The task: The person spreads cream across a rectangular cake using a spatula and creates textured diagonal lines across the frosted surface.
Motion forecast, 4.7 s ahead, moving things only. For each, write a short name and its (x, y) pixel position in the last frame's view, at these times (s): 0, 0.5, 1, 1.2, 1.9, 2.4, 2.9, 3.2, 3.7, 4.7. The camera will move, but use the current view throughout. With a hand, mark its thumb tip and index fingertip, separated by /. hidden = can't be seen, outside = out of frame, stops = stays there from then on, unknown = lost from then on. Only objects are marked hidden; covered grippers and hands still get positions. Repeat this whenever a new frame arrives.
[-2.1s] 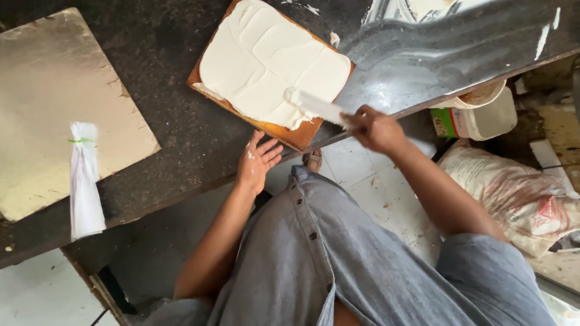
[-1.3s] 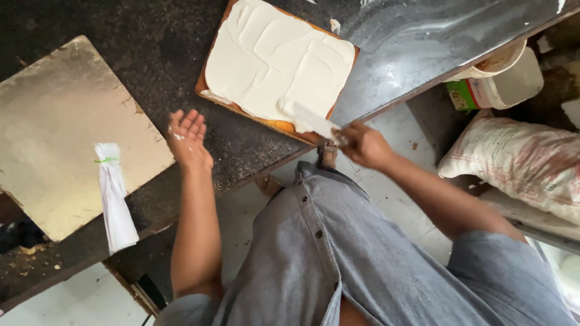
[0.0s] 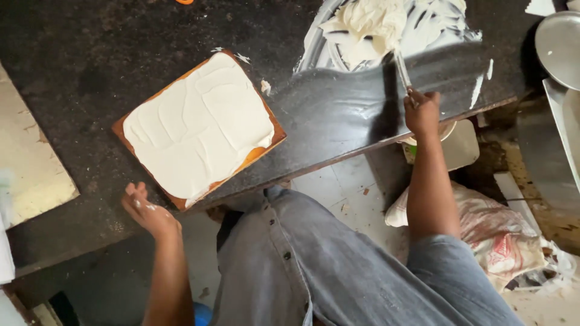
rectangular frosted cake: (199, 129) (199, 129) (199, 129) (199, 129) (199, 129) (199, 129) (199, 129) (199, 129) (199, 132) (170, 144)
long metal spatula with black handle: (405, 80) (367, 102) (308, 161) (304, 148) (267, 169) (252, 181) (262, 188) (336, 133) (309, 91) (301, 163)
left hand: (131, 191)/(132, 184) (133, 191)/(146, 188) (154, 185)/(169, 176) (161, 181)/(175, 173) (162, 180)/(176, 172) (185, 179)/(195, 172) (188, 172)/(196, 166) (160, 125)/(149, 112) (141, 152)/(137, 139) (176, 184)/(188, 174)
right hand: (407, 96)/(410, 85) (376, 110)/(367, 109) (309, 176)/(308, 159) (310, 167)/(307, 149) (271, 182)/(269, 175) (261, 197)/(259, 192) (270, 203)/(268, 189) (329, 152)/(333, 143) (297, 93)/(297, 90) (304, 181)/(303, 163)

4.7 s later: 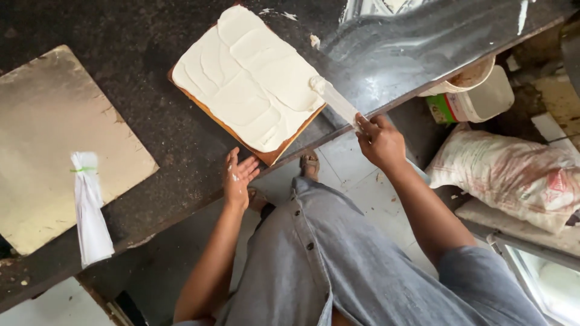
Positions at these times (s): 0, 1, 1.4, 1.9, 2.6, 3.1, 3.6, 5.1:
rectangular frosted cake: (249, 84) (249, 84) (249, 84) (249, 84) (225, 56) (220, 58) (240, 78) (240, 78)
long metal spatula with black handle: (353, 118) (312, 144) (304, 152) (316, 146) (328, 46) (328, 72) (326, 106) (303, 105)
left hand: (232, 154)/(238, 148) (242, 153)/(250, 148) (247, 149)/(255, 144) (237, 137)/(241, 136) (152, 105)/(149, 98) (203, 160)/(200, 152) (208, 159)/(209, 149) (217, 158)/(227, 146)
right hand: (358, 135)/(356, 116) (328, 151)/(319, 140) (318, 167)/(311, 152) (335, 158)/(324, 143) (326, 44)/(320, 48) (333, 86)/(331, 63) (330, 121)/(327, 104) (307, 122)/(301, 107)

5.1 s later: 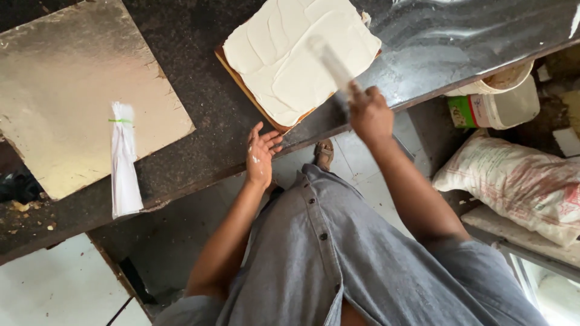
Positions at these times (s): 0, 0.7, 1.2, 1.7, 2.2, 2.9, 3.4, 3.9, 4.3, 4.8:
rectangular frosted cake: (299, 51) (299, 51) (302, 46) (265, 41) (287, 50) stops
long metal spatula with black handle: (349, 87) (314, 124) (388, 69) (341, 2) (375, 82) (330, 132) (335, 123) (323, 123) (344, 99) (313, 116)
left hand: (252, 131)/(262, 121) (252, 125)/(266, 116) (211, 32)/(201, 23) (211, 126)/(198, 114) (253, 130)/(246, 121) (273, 131)/(269, 119) (269, 131)/(269, 121) (264, 133)/(261, 121) (248, 127)/(252, 119) (238, 128)/(243, 121)
right hand: (350, 105)/(346, 89) (325, 138)/(319, 119) (386, 70)/(380, 67) (340, 4)/(339, 3) (373, 96)/(379, 79) (335, 145)/(334, 130) (338, 137)/(337, 125) (329, 141)/(323, 120) (346, 114)/(343, 95) (326, 125)/(320, 107)

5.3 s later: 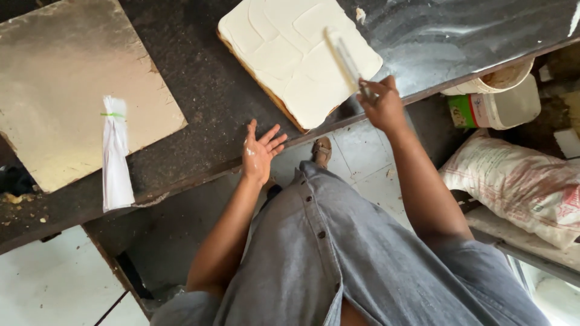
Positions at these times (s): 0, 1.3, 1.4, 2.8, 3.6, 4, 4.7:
rectangular frosted cake: (299, 49) (299, 49) (299, 49) (299, 49) (299, 49) (257, 86) (238, 74)
long metal spatula with black handle: (361, 85) (313, 112) (310, 114) outside (367, 26) (332, 48) (259, 62)
left hand: (248, 127)/(253, 120) (245, 134)/(251, 126) (246, 133)/(252, 126) (462, 154)/(432, 145) (340, 138)/(337, 131) (272, 169)/(277, 152) (193, 142)/(182, 138)
right hand: (358, 98)/(362, 82) (316, 127)/(314, 112) (312, 129)/(311, 113) outside (365, 59)/(364, 44) (334, 59)/(324, 58) (271, 76)/(268, 65)

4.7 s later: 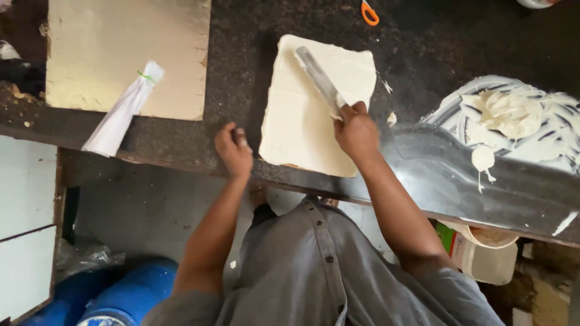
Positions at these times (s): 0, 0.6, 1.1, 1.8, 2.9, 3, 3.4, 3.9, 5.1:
long metal spatula with black handle: (338, 106) (327, 95) (328, 100) (359, 103) (361, 126) (392, 108) (383, 116) (398, 123) (332, 184)
left hand: (240, 134)/(232, 126) (251, 136)/(243, 127) (251, 138)/(244, 126) (248, 137)/(242, 126) (247, 134)/(242, 124) (246, 134)/(242, 124) (244, 133)/(240, 122) (244, 129)/(239, 118) (231, 144)/(236, 135)
right hand: (342, 122)/(343, 112) (330, 111)/(331, 102) (334, 115)/(336, 105) (347, 122)/(351, 112) (366, 143)/(370, 136) (384, 128)/(387, 122) (382, 138)/(389, 131) (388, 144)/(392, 138) (346, 196)/(345, 186)

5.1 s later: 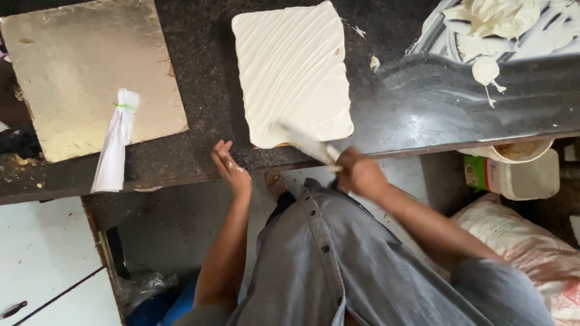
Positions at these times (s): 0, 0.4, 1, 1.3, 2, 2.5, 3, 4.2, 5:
long metal spatula with black handle: (333, 157) (336, 161) (370, 138) (353, 153) (363, 142) (358, 158) (438, 136) (377, 106) (360, 121)
left hand: (221, 152)/(224, 141) (221, 154)/(225, 143) (222, 152)/(226, 141) (223, 150)/(225, 139) (236, 165)/(235, 153) (243, 168)/(242, 156) (247, 165)/(248, 155) (218, 141)/(217, 132) (220, 135)/(220, 128)
right hand: (349, 163)/(345, 154) (346, 172)/(345, 162) (370, 158)/(371, 150) (366, 165)/(364, 158) (366, 163)/(368, 156) (369, 170)/(369, 161) (436, 152)/(443, 147) (373, 111)/(376, 92) (357, 135)/(363, 129)

